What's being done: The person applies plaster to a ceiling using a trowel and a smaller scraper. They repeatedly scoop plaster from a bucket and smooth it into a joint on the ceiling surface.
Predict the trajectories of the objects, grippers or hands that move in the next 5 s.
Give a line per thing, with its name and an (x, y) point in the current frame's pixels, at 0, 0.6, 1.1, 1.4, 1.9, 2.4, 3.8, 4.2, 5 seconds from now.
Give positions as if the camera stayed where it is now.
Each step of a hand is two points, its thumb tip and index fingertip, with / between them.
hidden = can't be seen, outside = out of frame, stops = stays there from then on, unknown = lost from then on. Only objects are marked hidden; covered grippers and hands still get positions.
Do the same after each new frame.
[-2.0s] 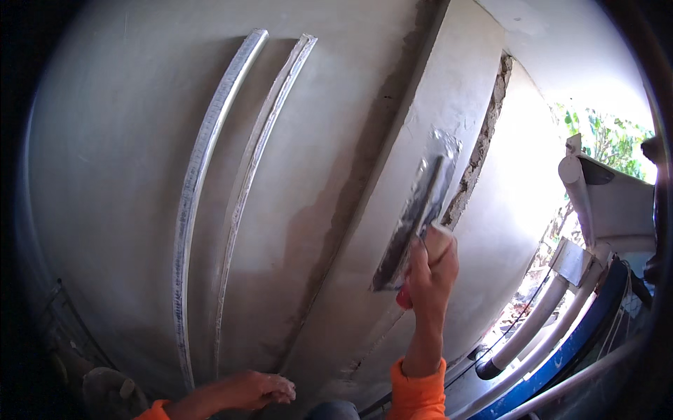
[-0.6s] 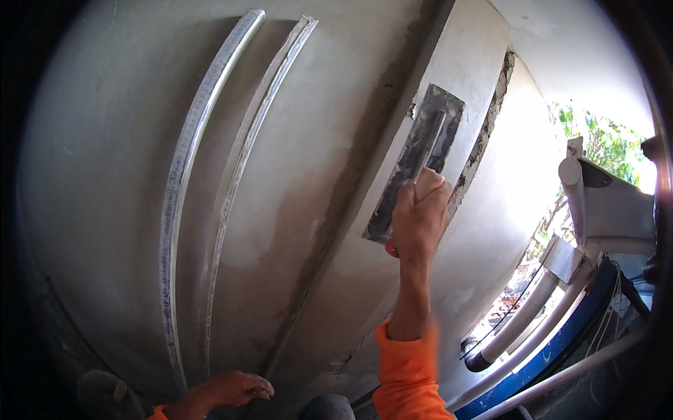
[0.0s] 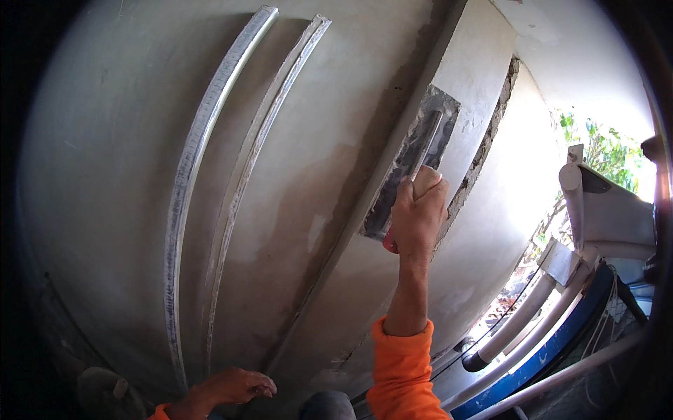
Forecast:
rectangular steel plastering trowel: (412, 166) (422, 182) (410, 185) (400, 198) (404, 200) (417, 206) (454, 147) (413, 185) (490, 77)
left hand: (269, 392)/(276, 389) (272, 392)/(277, 390) (270, 390)/(274, 388) (269, 389)/(274, 387) (265, 389)/(273, 384) (267, 387)/(272, 385) (265, 386)/(268, 383) (262, 388)/(267, 384) (249, 383)/(261, 378)
right hand: (410, 180)/(428, 180) (418, 203)/(433, 198) (411, 205)/(425, 201) (399, 217)/(415, 213) (401, 223)/(417, 218) (421, 237)/(433, 233) (460, 173)/(472, 165) (425, 219)/(436, 213) (496, 83)/(501, 79)

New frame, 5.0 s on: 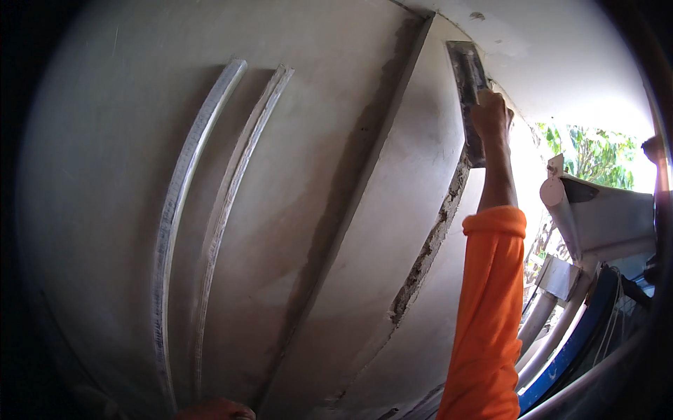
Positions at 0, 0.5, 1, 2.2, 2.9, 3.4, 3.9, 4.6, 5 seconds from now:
rectangular steel plastering trowel: (471, 102) (281, 347) (195, 408) (141, 391) (195, 399) (165, 406) (159, 407) (164, 398) (203, 382)
small red-handled brush: hidden hidden hidden hidden (90, 392) (101, 405) (100, 392) (99, 391) (98, 371)
left hand: outside/(254, 417) (222, 414)/(226, 408) unknown
right hand: (478, 107)/(482, 101) (315, 368)/(323, 358) (216, 416)/(210, 399) (167, 403)/(155, 388) (225, 411)/(214, 392) outside/(164, 405) outside/(158, 405) (177, 399)/(171, 381) (240, 392)/(218, 369)

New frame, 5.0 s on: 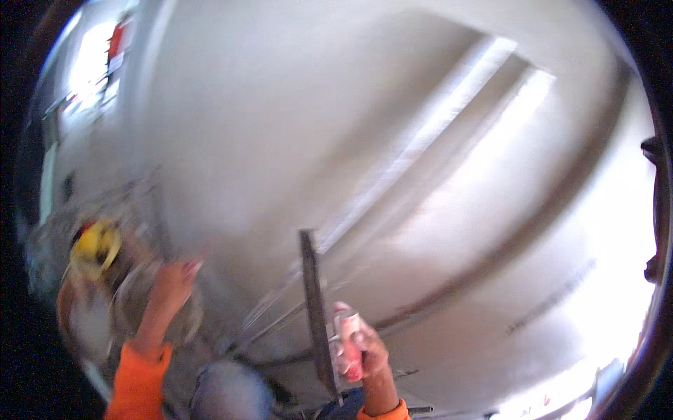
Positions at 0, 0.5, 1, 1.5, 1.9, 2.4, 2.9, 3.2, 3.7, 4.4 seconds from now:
rectangular steel plastering trowel: (321, 315) (601, 213) (598, 201) (609, 174) (595, 194) (570, 222) (522, 298) (578, 247) (571, 230) (608, 186)
small red-handled brush: (189, 269) hidden hidden hidden hidden hidden (337, 337) stops
left hand: (199, 271)/(195, 265) (378, 370)/(372, 357) (359, 365)/(353, 355) (356, 365)/(352, 353) (356, 367)/(351, 355) (351, 361)/(346, 350) (346, 351)/(343, 341) (350, 351)/(342, 344) (352, 354)/(345, 343) (349, 351)/(348, 341)
right hand: (359, 337)/(338, 306) (610, 227)/(620, 219) (610, 205)/(621, 202) (626, 169)/(623, 168) (613, 194)/(612, 191) (577, 237)/(596, 230) (514, 323)/(536, 314) (571, 279)/(579, 281) (566, 268)/(573, 270) (609, 216)/(613, 217)

